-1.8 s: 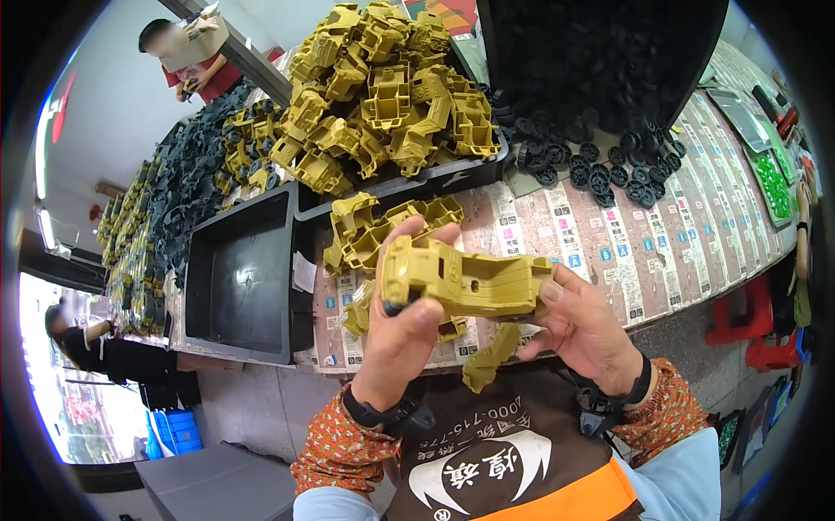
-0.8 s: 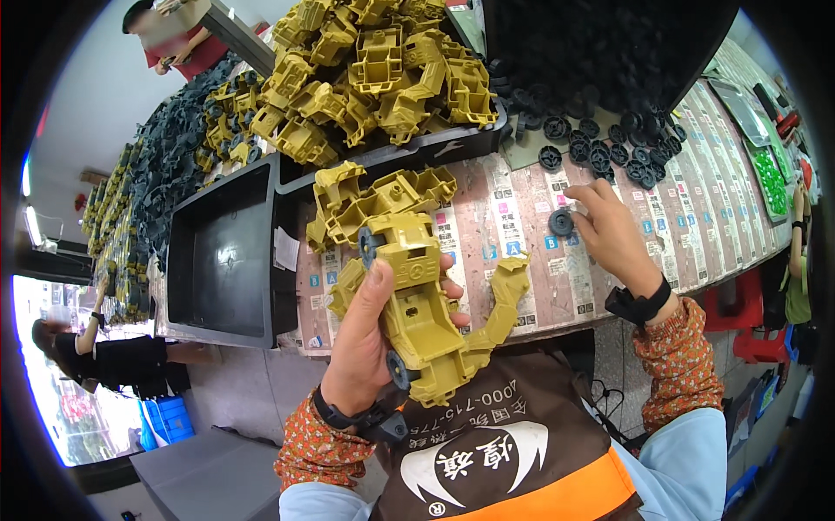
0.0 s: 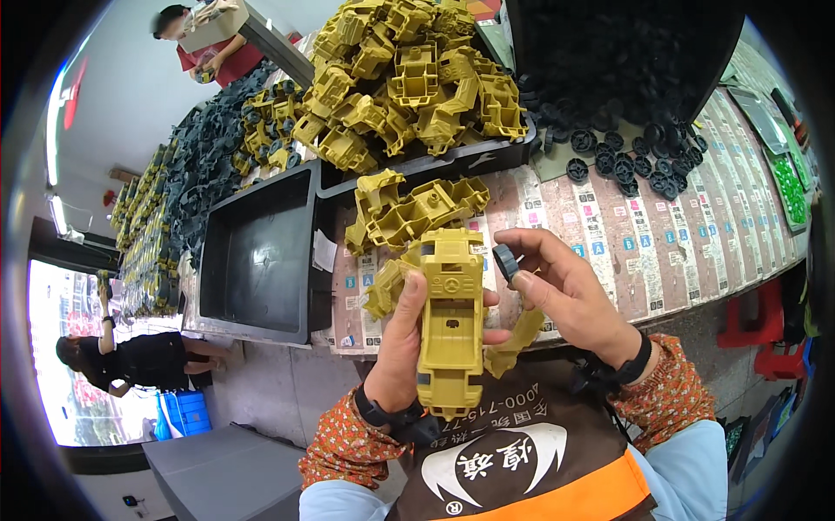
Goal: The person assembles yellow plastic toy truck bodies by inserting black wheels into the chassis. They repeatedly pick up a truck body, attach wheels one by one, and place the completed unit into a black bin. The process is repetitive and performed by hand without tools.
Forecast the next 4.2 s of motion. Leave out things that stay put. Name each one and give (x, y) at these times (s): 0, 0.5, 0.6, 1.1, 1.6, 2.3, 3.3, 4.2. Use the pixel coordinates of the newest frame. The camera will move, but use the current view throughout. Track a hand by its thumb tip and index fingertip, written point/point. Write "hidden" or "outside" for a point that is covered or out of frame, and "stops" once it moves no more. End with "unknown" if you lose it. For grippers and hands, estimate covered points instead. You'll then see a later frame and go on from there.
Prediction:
yellow toy truck body: (451, 319) (464, 311) (465, 310) (478, 313) (485, 315) (482, 318) (419, 263) (409, 267)
black toy wheel: (505, 262) (503, 265) (504, 263) (509, 254) (515, 260) (506, 265) (405, 198) (408, 218)
black toy wheel: (577, 169) (577, 169) (577, 169) (577, 169) (577, 169) (577, 169) (483, 280) hidden
left hand: (400, 271)/(468, 262) (434, 274)/(444, 237) (439, 276)/(445, 235) (468, 287)/(449, 237) (484, 298)/(448, 238) (492, 294)/(456, 234) (422, 247)/(407, 213) (426, 265)/(379, 223)
right hand: (517, 278)/(501, 236) (520, 276)/(500, 239) (525, 269)/(496, 240) (525, 263)/(502, 238) (521, 279)/(511, 242) (554, 262)/(525, 236) (491, 294)/(486, 267) (502, 329)/(473, 298)

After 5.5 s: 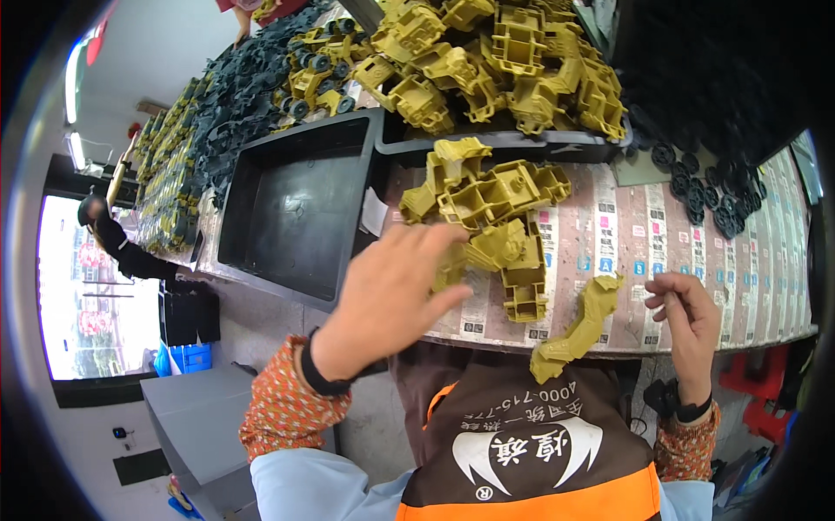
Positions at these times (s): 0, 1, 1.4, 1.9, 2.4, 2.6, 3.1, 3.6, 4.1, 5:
yellow toy truck body: (480, 253) (453, 299) (510, 308) (519, 324) (534, 332) (538, 330) (489, 286) (482, 260) (482, 260) (261, 250)
black toy wheel: hidden (686, 204) (592, 280) (561, 261) (536, 241) (525, 233) (497, 211) (475, 178) (471, 173) hidden
black toy wheel: hidden hidden hidden hidden hidden hidden (678, 182) (583, 276) (548, 285) (266, 209)
left hand: (457, 281)/(457, 236) (431, 292)/(464, 227) (508, 295)/(526, 267) (535, 315)/(520, 273) (550, 327)/(527, 272) (551, 328)/(527, 267) (482, 257)/(504, 235) (472, 226)/(486, 202) (496, 239)/(472, 199) (221, 208)/(228, 177)
right hand: (670, 295)/(659, 280) (686, 210)/(692, 198) (601, 292)/(594, 263) (562, 275)/(557, 248) (577, 322)/(568, 273) (575, 324)/(577, 285) (688, 186)/(686, 169) (591, 287)/(588, 252) (559, 308)/(559, 275) (602, 287)/(564, 249)

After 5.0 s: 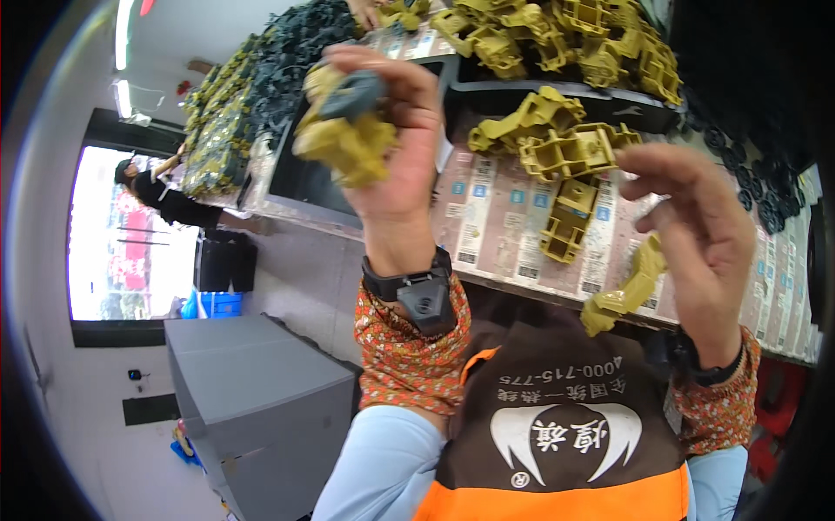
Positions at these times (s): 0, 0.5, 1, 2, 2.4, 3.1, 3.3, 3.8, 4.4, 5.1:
yellow toy truck body: (342, 128) (184, 246) (257, 42) (296, 104) (264, 141) (277, 60) (290, 92) (432, 224) (442, 206) (262, 324)
black toy wheel: hidden hidden hidden hidden hidden hidden hidden (402, 121) (266, 201) (194, 262)
black toy wheel: (352, 96) (151, 239) (188, 175) (293, 65) (241, 115) (347, 176) (391, 203) (504, 278) (356, 313) (251, 334)
left hand: (307, 89)/(322, 60) (142, 239)/(142, 184) (237, 10)/(198, 58) (276, 85)/(271, 63) (234, 97)/(224, 74) (304, 19)/(207, 42) (322, 37)/(242, 44) (418, 229)/(446, 171) (422, 217)/(480, 152) (209, 299)/(195, 275)
right hand: (669, 213)/(638, 162) (704, 219)/(688, 191) (497, 276)/(503, 218) (443, 334)/(458, 303) (421, 343)/(420, 288) (471, 292)/(458, 242) (709, 183)/(654, 118) unknown

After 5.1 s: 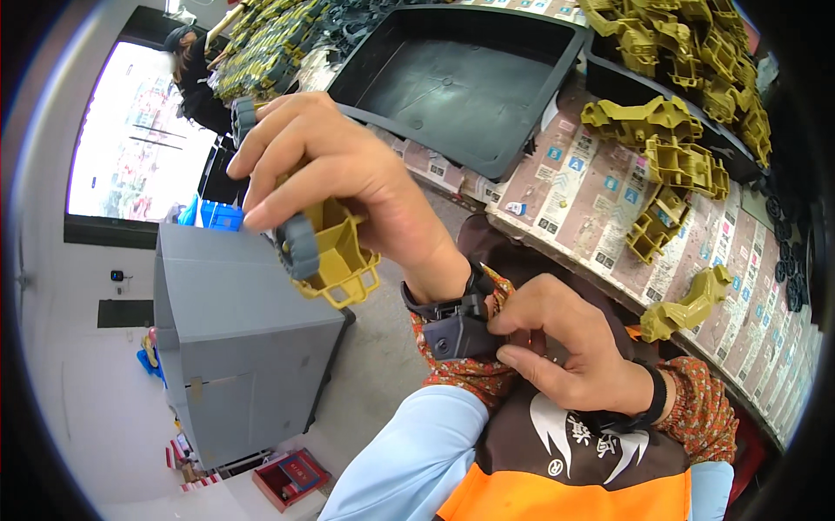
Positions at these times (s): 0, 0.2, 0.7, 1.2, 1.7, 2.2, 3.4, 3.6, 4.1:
yellow toy truck body: (320, 234) (301, 350) (306, 415) (235, 271) (322, 133) (460, 90) (322, 230) (313, 236) (303, 259)
black toy wheel: (244, 121) (155, 234) (160, 381) (164, 241) hidden hidden hidden hidden hidden
black toy wheel: (299, 245) (269, 371) (283, 437) (302, 251) (360, 138) (416, 57) (333, 204) (318, 211) (307, 238)
left hand: (247, 181)/(239, 140) (196, 252)/(180, 247) (190, 372)/(177, 388) (197, 298)/(194, 230) (368, 131)/(277, 133) (469, 114)/(416, 84) (327, 229)/(328, 208) (325, 223)/(325, 201) (266, 201)/(274, 168)
right hand: (510, 356)/(498, 328) (510, 369)/(481, 365) (499, 381)/(464, 380) (481, 382)/(459, 364) (470, 316)/(467, 273) (488, 286)/(475, 266) (429, 399)/(405, 374) (440, 395)/(399, 371) (451, 390)/(420, 371)

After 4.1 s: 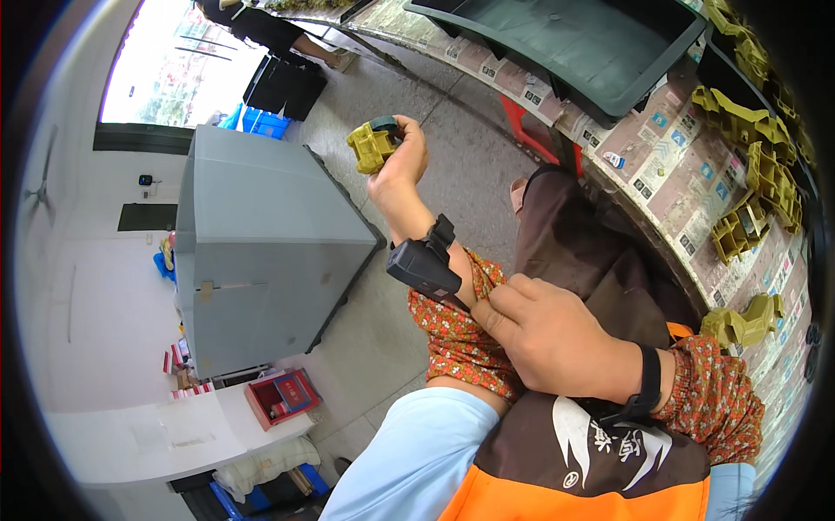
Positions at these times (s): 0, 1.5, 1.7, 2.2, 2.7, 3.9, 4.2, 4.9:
yellow toy truck body: (372, 147) (670, 91) (688, 102) (701, 118) (698, 110) (714, 243) (712, 234) (709, 225)
black toy wheel: (384, 124) hidden (684, 52) (704, 75) (698, 63) hidden hidden (703, 294)
left hand: (340, 74)/(364, 34) (685, 138)/(650, 60) (682, 133)/(668, 64) (692, 145)/(693, 78) (717, 153)/(667, 56) (720, 205)/(718, 199) (716, 191)/(719, 188) (709, 176)/(738, 199)
right hand: (507, 342)/(480, 312) (707, 308)/(699, 274) unknown

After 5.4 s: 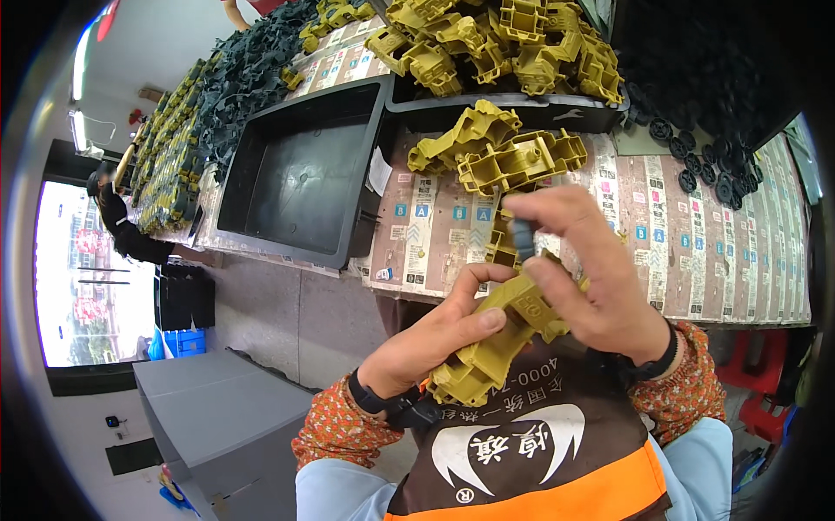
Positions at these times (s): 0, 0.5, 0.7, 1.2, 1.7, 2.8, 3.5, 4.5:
yellow toy truck body: (502, 328) (469, 267) (466, 279) (480, 307) (479, 309) (508, 306) (463, 264) (438, 254)
black toy wheel: (459, 316) (445, 295) (428, 256) (440, 262) (451, 268) hidden hidden hidden
black toy wheel: (523, 238) (528, 252) (511, 279) (514, 253) (516, 261) hidden (473, 204) (433, 195)
black toy wheel: hidden hidden hidden hidden hidden hidden (689, 196) (517, 281)
left hand: (501, 304)/(506, 269) (486, 298)/(453, 237) (459, 276)/(441, 231) (480, 283)/(474, 243) (486, 288)/(464, 240) (524, 318)/(488, 227) (453, 230)/(467, 215) (455, 242)/(399, 204)
right hand: (538, 263)/(521, 203) (533, 272)/(533, 225) (514, 299)/(513, 252) (529, 265)/(510, 228) (530, 273)/(516, 236) (588, 291)/(560, 250) (687, 198)/(688, 177) (530, 299)/(517, 264)

